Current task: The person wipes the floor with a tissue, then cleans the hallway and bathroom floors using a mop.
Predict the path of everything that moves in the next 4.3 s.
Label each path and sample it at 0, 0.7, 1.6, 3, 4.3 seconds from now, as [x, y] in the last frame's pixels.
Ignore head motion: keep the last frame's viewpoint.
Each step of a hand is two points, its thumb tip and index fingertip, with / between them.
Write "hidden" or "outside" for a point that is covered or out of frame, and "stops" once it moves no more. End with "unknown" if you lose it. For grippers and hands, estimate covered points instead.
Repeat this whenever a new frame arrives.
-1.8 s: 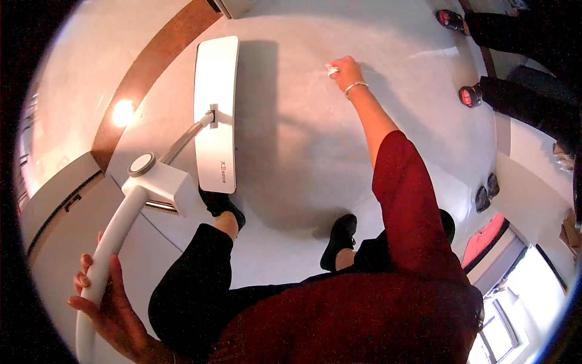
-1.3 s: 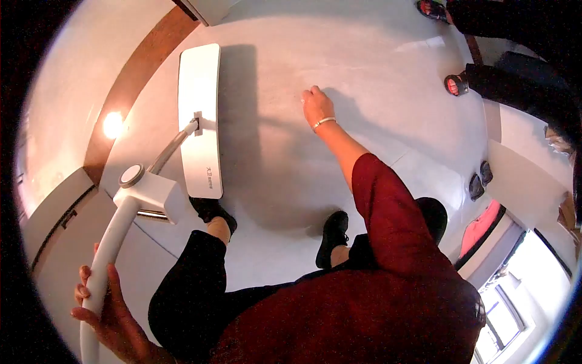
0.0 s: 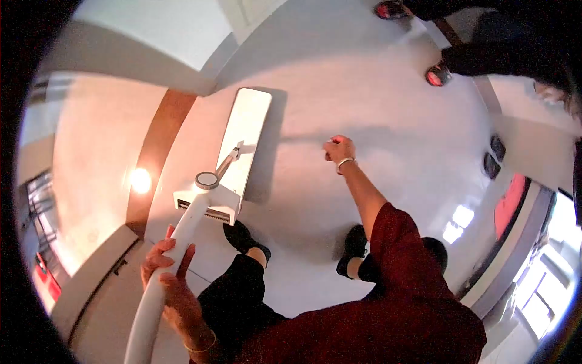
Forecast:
white flat mop with metal pole: [212, 185] [112, 331] hidden hidden hidden
crumpled white tissue: [331, 142] outside hidden hidden hidden
left hand: [164, 276]/[168, 260] [104, 331]/[104, 314] unknown
right hand: [326, 144]/[328, 145] outside unknown

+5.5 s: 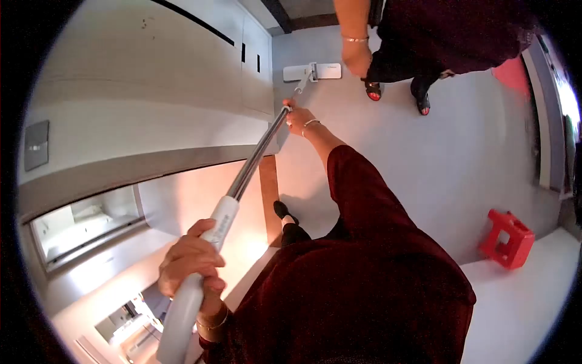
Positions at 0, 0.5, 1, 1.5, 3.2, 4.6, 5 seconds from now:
white flat mop with metal pole: [277, 122] [237, 232] [212, 228] [263, 175] outside hidden hidden
crumpled white tissue: [289, 123] [261, 200] hidden hidden hidden hidden hidden
left hand: [223, 292]/[208, 264] [160, 319]/[155, 308] [133, 336]/[131, 325] [165, 302]/[166, 289] unknown
right hand: [289, 124]/[285, 112] [263, 200]/[263, 197] [252, 186]/[255, 185] [281, 142]/[282, 142] [330, 50]/[334, 37] outside outside

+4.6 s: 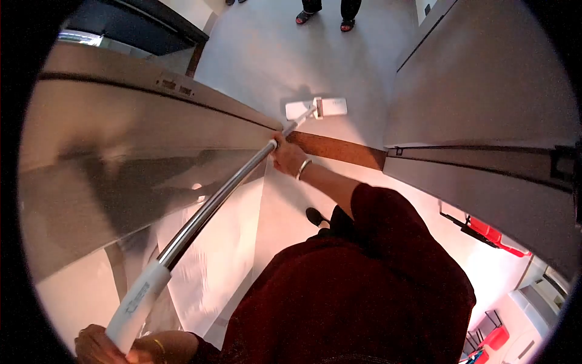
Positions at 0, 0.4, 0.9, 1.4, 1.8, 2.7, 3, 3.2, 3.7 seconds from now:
white flat mop with metal pole: [262, 155] [306, 63] [309, 75] [314, 200] [263, 296] [282, 220] [277, 247] [266, 298] [251, 344]
right hand: [276, 159]/[273, 145] [302, 84]/[300, 72] [307, 89]/[305, 87] [313, 166]/[319, 153] [275, 259]/[274, 256] [303, 174]/[296, 170] [292, 204]/[289, 196] [281, 255]/[277, 245] [263, 304]/[260, 301]

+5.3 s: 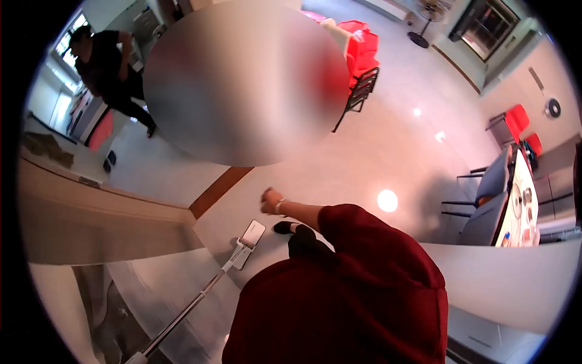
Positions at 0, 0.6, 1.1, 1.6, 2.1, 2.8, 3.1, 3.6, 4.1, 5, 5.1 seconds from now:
white flat mop with metal pole: hidden [206, 316] [202, 357] [180, 348] [172, 336] [192, 328] [192, 328] [192, 328] [192, 328] hidden hidden

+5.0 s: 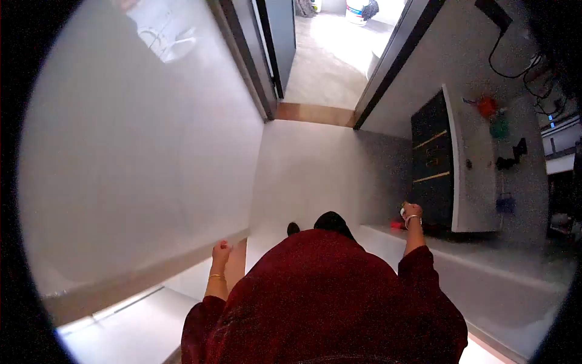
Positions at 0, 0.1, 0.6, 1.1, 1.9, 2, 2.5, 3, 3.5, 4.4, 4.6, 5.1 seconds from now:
crumpled white tissue: [403, 212] [405, 206] [378, 115] [336, 72] [363, 55] [377, 59] [388, 60] hidden hidden hidden hidden hidden
left hand: [233, 245]/[228, 241] [232, 226]/[228, 223] [256, 169]/[252, 167] [254, 128]/[252, 128] [275, 70]/[273, 71] [279, 66]/[277, 68] [288, 61]/[286, 63] [290, 57]/[289, 58] [293, 73]/[293, 73] [348, 188]/[350, 187] [357, 190]/[357, 189] [368, 245]/[368, 244]
right hand: [406, 202]/[407, 204] [408, 197]/[408, 198] [377, 109]/[379, 111] [335, 68]/[336, 69] [364, 52]/[368, 56] [378, 56]/[382, 60] [389, 61]/[392, 63] [326, 59]/[326, 61] [336, 165]/[335, 167] [247, 255]/[245, 255] [242, 269]/[241, 271] [263, 292]/[262, 293]

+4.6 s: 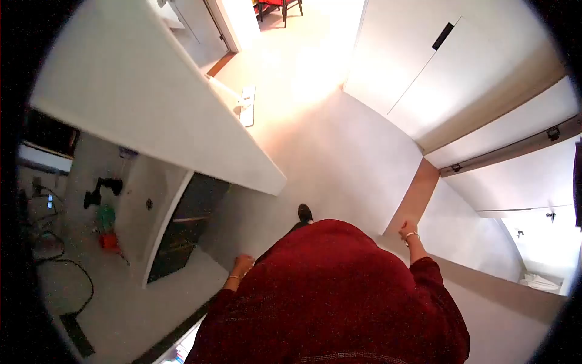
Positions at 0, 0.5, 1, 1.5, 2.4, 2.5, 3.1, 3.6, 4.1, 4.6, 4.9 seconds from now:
white flat mop with metal pole: [232, 94] [232, 94] [232, 94] [232, 94] [186, 38] [193, 32] [194, 10] [192, 9] [192, 2] [204, 8] [196, 10]
left hand: [254, 258]/[253, 258] [265, 197]/[264, 197] [299, 153]/[296, 156] [224, 74]/[217, 79] [174, 23]/[175, 26] [183, 17]/[185, 19] outside outside outside outside outside
right hand: [402, 227]/[404, 226] [393, 194]/[394, 193] [396, 100]/[400, 103] [348, 71]/[349, 71] [303, 21]/[305, 22] [295, 19]/[298, 20] [226, 26]/[228, 26] [216, 30]/[214, 32] [214, 24]/[211, 29] [212, 17]/[204, 20] [200, 19]/[198, 19]

